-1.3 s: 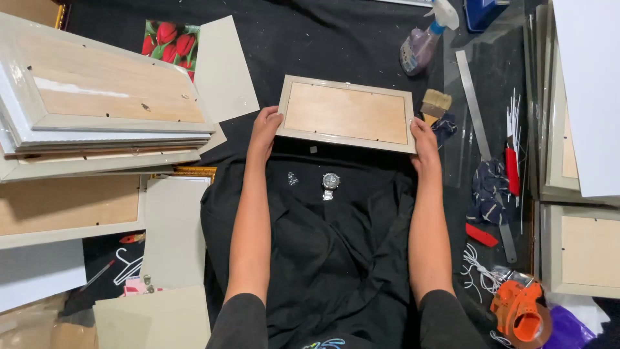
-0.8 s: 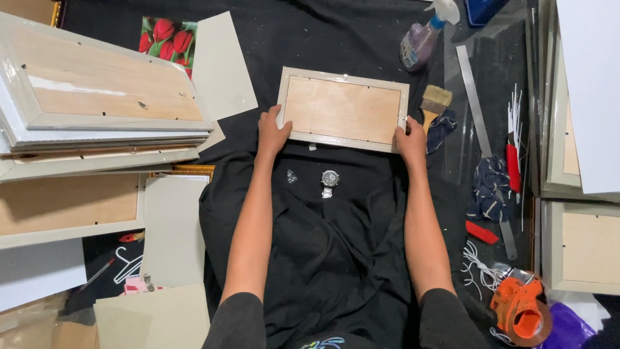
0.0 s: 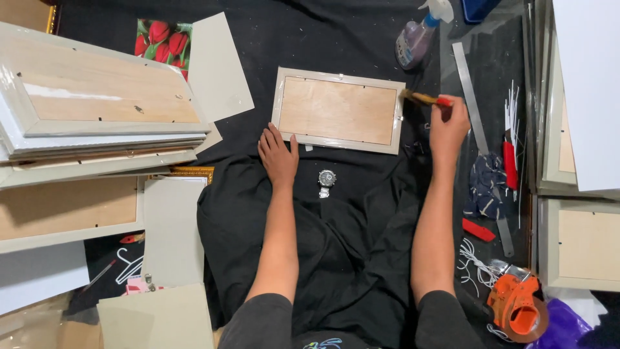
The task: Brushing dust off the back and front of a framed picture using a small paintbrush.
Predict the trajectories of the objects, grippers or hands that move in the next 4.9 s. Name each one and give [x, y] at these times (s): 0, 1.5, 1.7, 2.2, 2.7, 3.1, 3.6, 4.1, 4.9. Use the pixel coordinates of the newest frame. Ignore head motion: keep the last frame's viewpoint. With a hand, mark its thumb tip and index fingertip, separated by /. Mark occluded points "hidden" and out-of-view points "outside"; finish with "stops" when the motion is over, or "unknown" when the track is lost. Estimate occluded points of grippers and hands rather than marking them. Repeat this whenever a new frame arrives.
small paintbrush with red-tipped handle: [426, 99] [336, 131] [345, 127] [313, 106] [322, 114] [330, 130] [310, 133] [323, 140] [280, 90]
left hand: [293, 136]/[271, 125] [348, 147]/[343, 111] [349, 128]/[342, 123] [330, 107]/[326, 97] [331, 113]/[335, 99] [349, 132]/[336, 131] [321, 137]/[320, 130] [341, 140]/[333, 138] [281, 92]/[283, 78]
right hand: [435, 106]/[441, 97] [338, 134]/[335, 124] [350, 133]/[354, 118] [363, 143]/[396, 147] [369, 139]/[396, 147] stops

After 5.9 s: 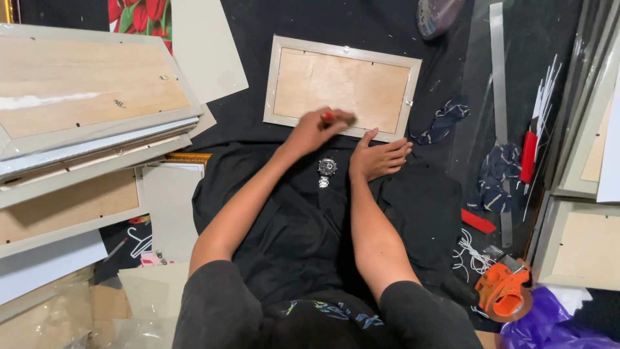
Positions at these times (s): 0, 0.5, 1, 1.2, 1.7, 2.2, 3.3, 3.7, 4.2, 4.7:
small paintbrush with red-tipped handle: [337, 118] [326, 58] [392, 54] [429, 99] [388, 87] [386, 111] [328, 125] [343, 114] [361, 106] [306, 76]
left hand: [354, 126]/[344, 122] [338, 59]/[333, 62] [389, 61]/[399, 39] [439, 118]/[433, 112] [399, 98]/[400, 91] [396, 122]/[385, 124] [334, 137]/[336, 118] [352, 112]/[349, 108] [365, 110]/[369, 97] [308, 83]/[311, 62]
right hand: [377, 129]/[406, 140] [376, 128]/[405, 139] [378, 128]/[408, 139] [380, 128]/[409, 139] [387, 132]/[409, 139] [398, 140]/[410, 137] stops

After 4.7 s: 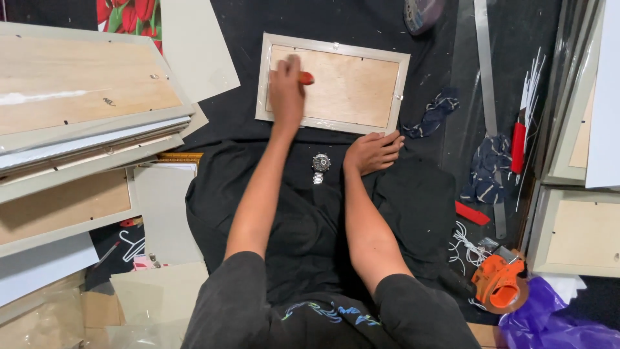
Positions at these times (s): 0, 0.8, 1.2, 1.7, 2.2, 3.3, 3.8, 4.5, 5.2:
small paintbrush with red-tipped handle: [294, 74] [342, 70] [331, 71] [332, 49] [374, 53] [406, 75] [280, 40] [349, 63] [406, 105]
left hand: [297, 81]/[299, 59] [342, 79]/[350, 65] [332, 79]/[340, 71] [328, 62]/[344, 47] [378, 63]/[387, 49] [423, 80]/[428, 64] [279, 46]/[283, 25] [356, 62]/[355, 51] [419, 107]/[420, 93]

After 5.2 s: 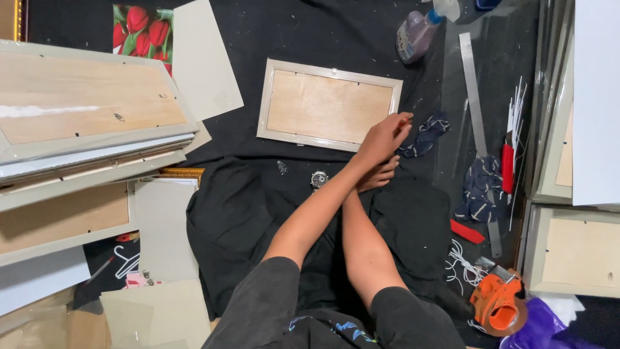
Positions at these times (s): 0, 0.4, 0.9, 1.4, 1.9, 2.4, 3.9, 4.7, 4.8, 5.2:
small paintbrush with red-tipped handle: [401, 126] [271, 99] [394, 133] [262, 114] [366, 135] [265, 111] [398, 129] [362, 105] [395, 108] [290, 63]
left hand: [414, 128]/[414, 115] [275, 107]/[272, 86] [409, 133]/[403, 129] [266, 121]/[263, 103] [378, 136]/[380, 126] [269, 119]/[264, 104] [415, 135]/[404, 132] [366, 117]/[374, 96] [412, 108]/[404, 105] [294, 59]/[294, 52]

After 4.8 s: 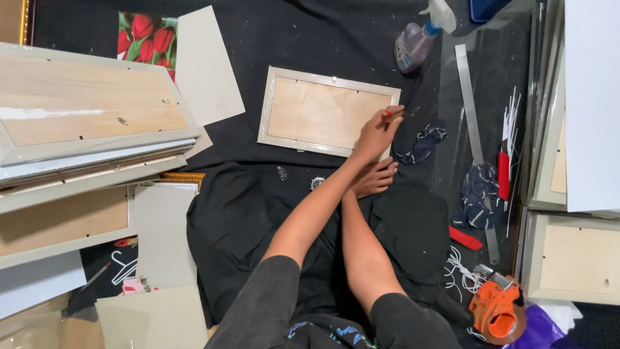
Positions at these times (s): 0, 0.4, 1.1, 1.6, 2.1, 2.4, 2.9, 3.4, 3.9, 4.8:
small paintbrush with red-tipped handle: [391, 115] [289, 72] [381, 88] [304, 88] [364, 127] [270, 109] [374, 137] [268, 128] [361, 133] [396, 136]
left hand: [408, 115]/[400, 112] [293, 68]/[293, 61] [389, 88]/[388, 79] [302, 93]/[307, 76] [367, 133]/[374, 121] [269, 116]/[270, 104] [386, 137]/[377, 137] [274, 137]/[269, 118] [374, 133]/[370, 131] [412, 137]/[402, 133]

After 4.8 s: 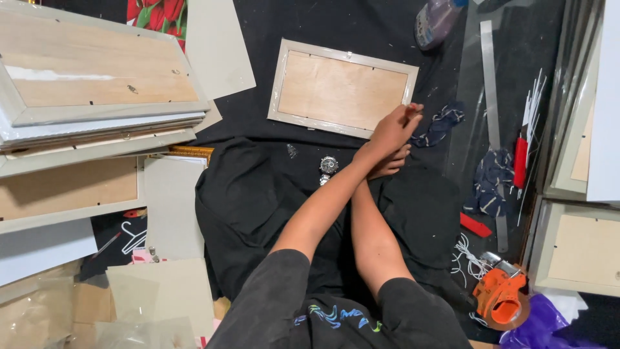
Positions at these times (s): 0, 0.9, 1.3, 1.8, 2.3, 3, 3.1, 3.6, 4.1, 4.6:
small paintbrush with red-tipped handle: [411, 114] [426, 88] [297, 39] [423, 69] [301, 46] [383, 115] [356, 109] [346, 110] [402, 107] [412, 105]
left hand: [427, 116]/[417, 112] [439, 89]/[429, 86] [299, 34]/[296, 35] [426, 74]/[433, 58] [306, 54]/[307, 32] [388, 129]/[394, 116] [358, 117]/[368, 106] [353, 118]/[348, 102] [285, 85]/[264, 72] [295, 91]/[269, 84]
right hand: [395, 139]/[408, 141] [394, 138]/[406, 140] [396, 137]/[408, 137] [398, 137]/[410, 138] [397, 136]/[409, 137] [393, 136]/[405, 138] [390, 138]/[402, 137] [328, 134]/[343, 97] [397, 109]/[406, 92] [402, 104]/[408, 85]

